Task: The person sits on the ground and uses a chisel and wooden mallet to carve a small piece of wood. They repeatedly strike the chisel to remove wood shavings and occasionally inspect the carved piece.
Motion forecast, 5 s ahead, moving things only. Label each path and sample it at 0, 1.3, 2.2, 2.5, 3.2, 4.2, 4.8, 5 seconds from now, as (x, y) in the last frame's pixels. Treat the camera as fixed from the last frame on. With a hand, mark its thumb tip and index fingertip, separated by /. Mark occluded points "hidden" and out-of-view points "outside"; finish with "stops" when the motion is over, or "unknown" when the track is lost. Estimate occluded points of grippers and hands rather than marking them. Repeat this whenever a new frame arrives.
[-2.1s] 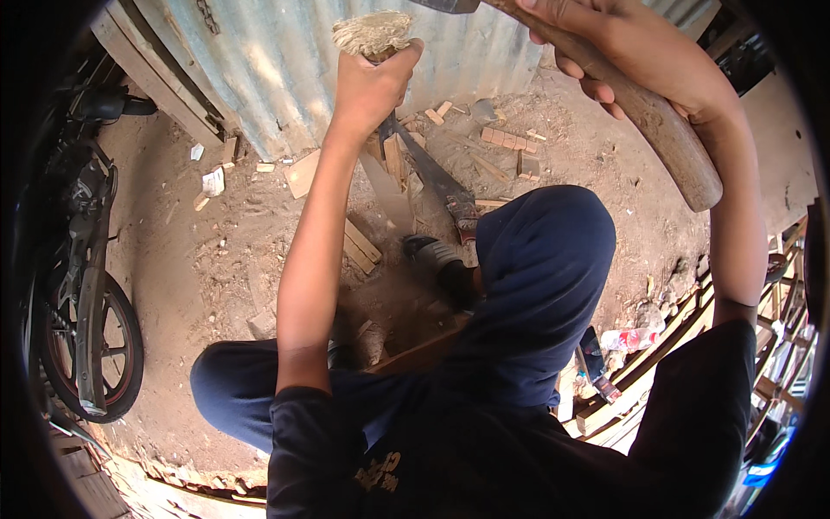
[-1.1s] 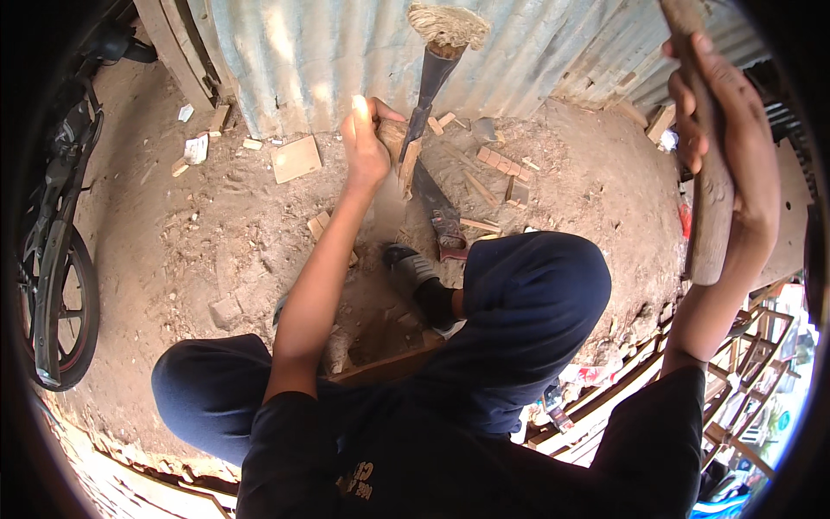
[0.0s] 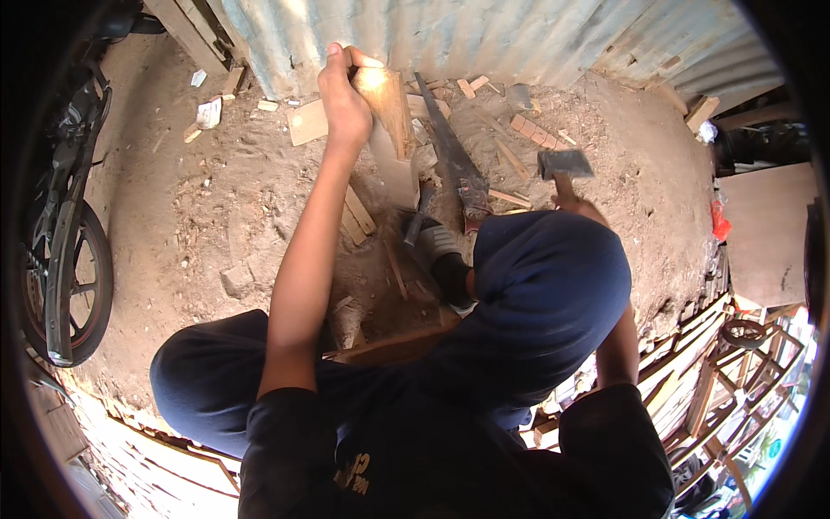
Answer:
metal chisel with frayed wooden handle: (415, 227) hidden (669, 110) (705, 92) (509, 65) (467, 52) (484, 74) (472, 70)
hatchet with wooden handle: (565, 189) (542, 225) hidden hidden hidden hidden hidden hidden
wooden beam being carved: (392, 136) (432, 130) (430, 147) (435, 155) (422, 162) (429, 172) stops
left hand: (325, 47)/(369, 72) (360, 50)/(395, 80) (385, 45)/(435, 89) (369, 59)/(445, 83) (374, 55)/(436, 91) (433, 77)/(456, 104) (387, 64)/(460, 102) (391, 61)/(463, 101)
right hand: (556, 198)/(554, 205) (413, 199)/(423, 214) (603, 21)/(584, 41) unknown

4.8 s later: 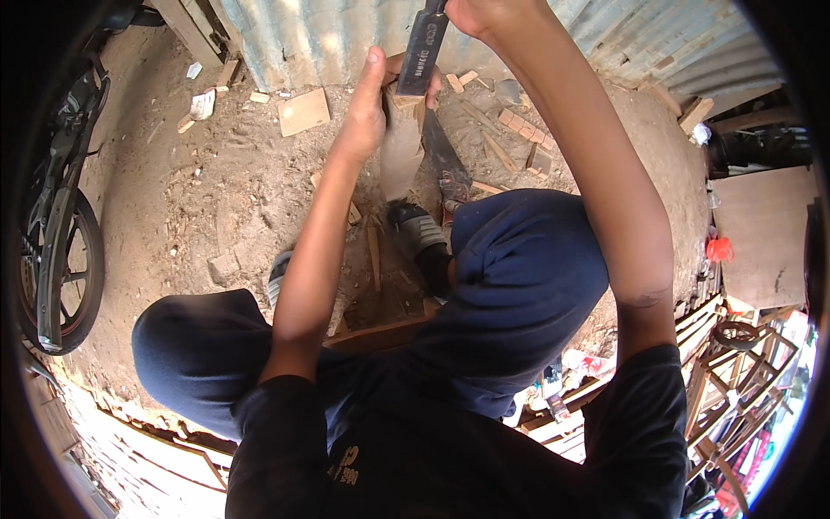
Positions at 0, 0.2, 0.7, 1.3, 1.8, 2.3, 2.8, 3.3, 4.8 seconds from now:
metal chisel with frayed wooden handle: (428, 31) (422, 32) (417, 31) (412, 38) (415, 39) (413, 38) (409, 29) outside (421, 11)
left hand: (364, 46)/(438, 85) (368, 43)/(441, 84) (412, 49)/(450, 70) (367, 52)/(441, 68) (370, 50)/(440, 68) (402, 54)/(444, 66) (401, 54)/(427, 57) (386, 47)/(403, 53) (414, 63)/(417, 72)

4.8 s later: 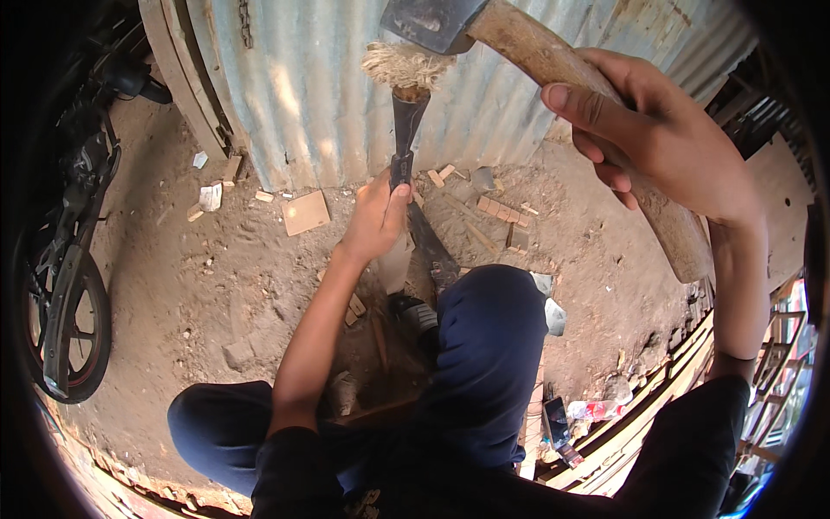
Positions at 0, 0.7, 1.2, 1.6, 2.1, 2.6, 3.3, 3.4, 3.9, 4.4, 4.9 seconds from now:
metal chisel with frayed wooden handle: (406, 130) (401, 124) (394, 128) (380, 351) (380, 351) (380, 351) (380, 351) (380, 351) (380, 351) (374, 332) (421, 236)
hatchet with wooden handle: (555, 70) (669, 118) (649, 156) (603, 155) (537, 167) (561, 211) hidden hidden hidden hidden hidden
wooden beam being carved: (394, 253) (395, 256) (397, 256) (397, 246) (392, 245) (379, 234) (388, 229) (388, 227) (390, 228) (383, 213) (387, 222)
left hand: (407, 183)/(408, 187) (402, 178)/(410, 181) (394, 180)/(407, 181) (349, 174)/(412, 168) (343, 155)/(418, 175) (330, 154)/(394, 174) (343, 146)/(397, 166) (338, 144)/(396, 166) (335, 139)/(389, 167) (345, 140)/(400, 168) (345, 141)/(402, 166)
right hand: (559, 92)/(575, 115) (592, 3)/(601, 56) (588, 39)/(596, 103) (534, 93)/(576, 151) (509, 150)/(531, 181) (558, 199)/(553, 226) (527, 326)/(525, 335) (517, 327)/(516, 335) (403, 346)/(389, 342) (391, 381)/(371, 386) (418, 274)/(408, 265)

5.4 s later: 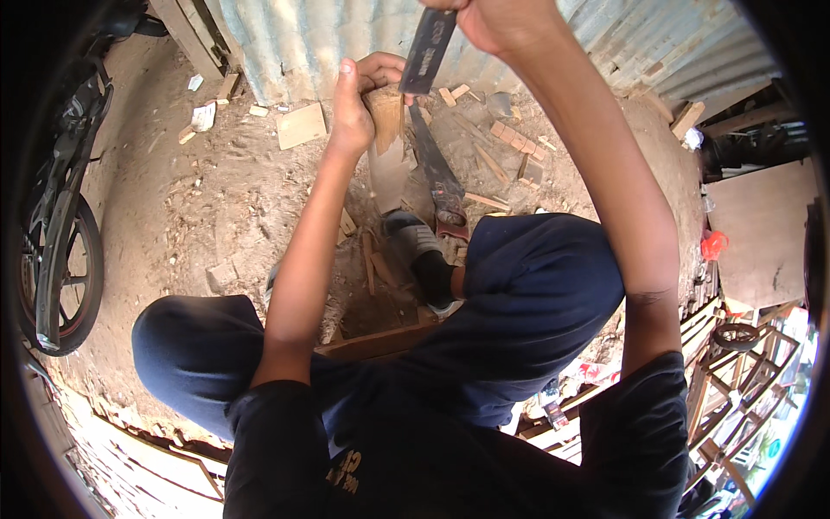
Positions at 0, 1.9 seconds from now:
wooden beam being carved: (386, 148) (396, 170)
left hand: (336, 56)/(412, 71) (382, 46)/(391, 64)

